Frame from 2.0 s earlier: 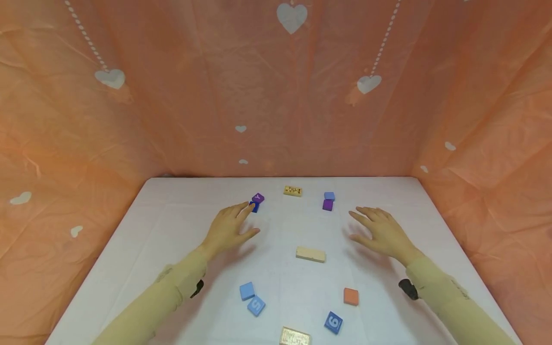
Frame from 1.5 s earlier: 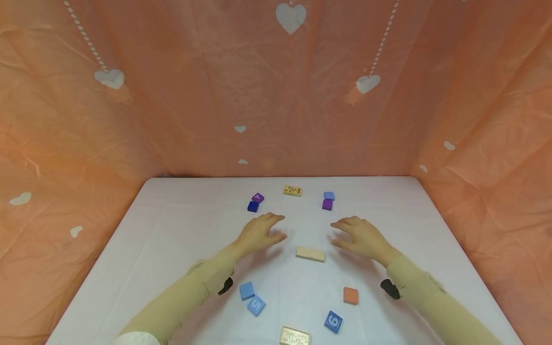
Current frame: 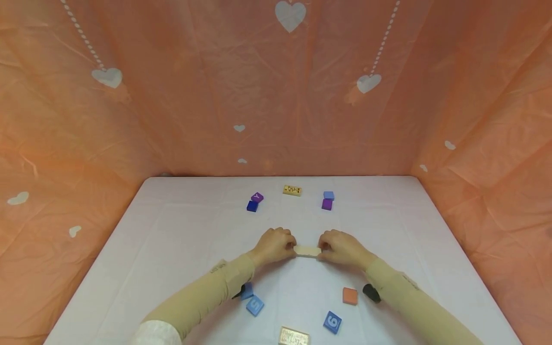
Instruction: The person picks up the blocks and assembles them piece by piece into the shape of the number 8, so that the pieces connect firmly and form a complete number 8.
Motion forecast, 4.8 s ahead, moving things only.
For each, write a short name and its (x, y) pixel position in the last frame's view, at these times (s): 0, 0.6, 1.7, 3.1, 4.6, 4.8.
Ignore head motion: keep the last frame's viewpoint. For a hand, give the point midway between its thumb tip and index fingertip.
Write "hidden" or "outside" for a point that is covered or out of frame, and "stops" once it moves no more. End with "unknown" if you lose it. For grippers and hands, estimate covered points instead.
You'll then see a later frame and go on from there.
long plain wooden block: (307, 251) (300, 240) (297, 234) stops
plain purple square block: (327, 204) (327, 204) (327, 204) (327, 204) (321, 215) (320, 221)
left hand: (292, 251) (286, 241) stops
right hand: (315, 254) (308, 243) (306, 236) (328, 204) (322, 214) (320, 220)

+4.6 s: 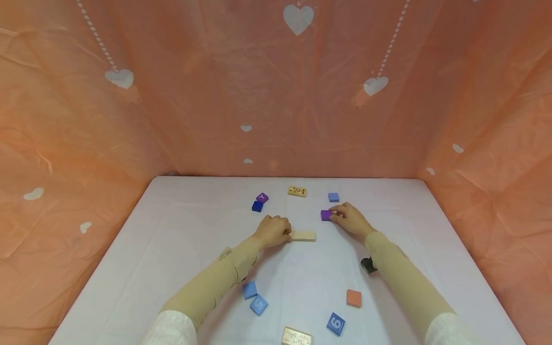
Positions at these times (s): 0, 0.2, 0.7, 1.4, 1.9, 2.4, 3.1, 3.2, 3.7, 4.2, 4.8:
plain purple square block: (326, 216) (324, 222) (323, 227) stops
right hand: (327, 215) (325, 221) (324, 228) (320, 229) (319, 229) (320, 228) (328, 212) (331, 207) (333, 198) stops

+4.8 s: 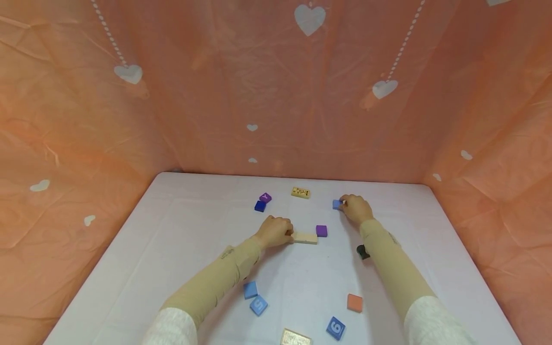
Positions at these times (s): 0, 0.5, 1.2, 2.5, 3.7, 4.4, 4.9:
light blue square block: (337, 204) (341, 210) (343, 224) (328, 249) (323, 248) stops
right hand: (337, 204) (339, 210) (342, 222) (327, 249) (321, 249) stops

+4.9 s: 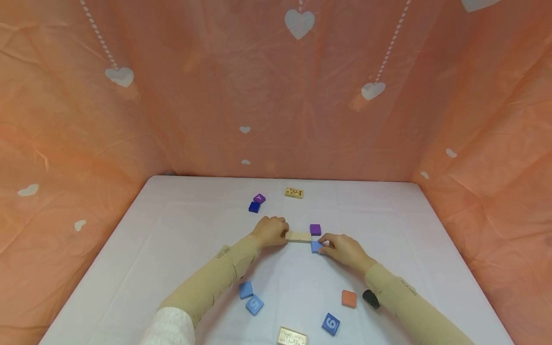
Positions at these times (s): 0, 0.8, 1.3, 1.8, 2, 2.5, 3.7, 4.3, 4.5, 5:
dark blue square block: (254, 207) (254, 207) (255, 207) (256, 206) (256, 206) (256, 209) (271, 220) (279, 225) stops
left hand: (281, 241) (268, 230) (256, 211) (250, 207) (250, 207) (249, 210) (263, 223) (272, 227) stops

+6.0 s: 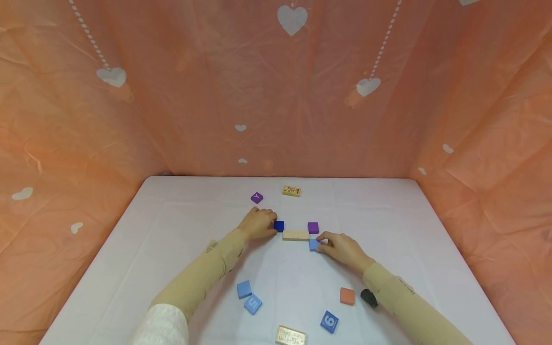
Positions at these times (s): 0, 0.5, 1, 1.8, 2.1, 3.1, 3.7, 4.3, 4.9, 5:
purple square block with white 7: (257, 197) (257, 197) (257, 197) (256, 202) (256, 203) (256, 213) (258, 227) (265, 237) (274, 243) (274, 242)
left hand: (272, 228) (269, 226) (257, 206) (250, 203) (251, 201) (252, 215) (255, 230) (260, 241) (271, 245) (271, 245)

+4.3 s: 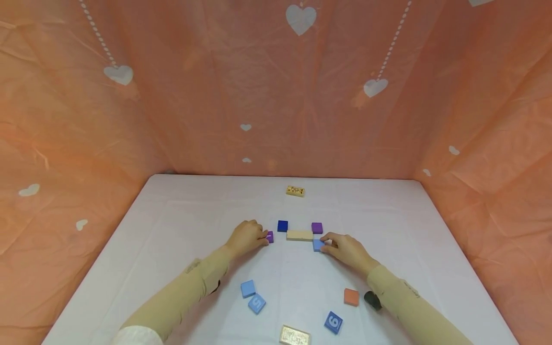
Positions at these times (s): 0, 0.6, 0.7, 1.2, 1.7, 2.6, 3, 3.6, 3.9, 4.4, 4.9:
purple square block with white 7: (269, 237) (278, 243) stops
left hand: (264, 241) (275, 246) (275, 245) stops
right hand: (317, 246) (317, 246) (317, 246) (317, 246) (317, 246) (316, 246) (321, 249) (340, 283) (344, 292) (352, 296) (344, 292)

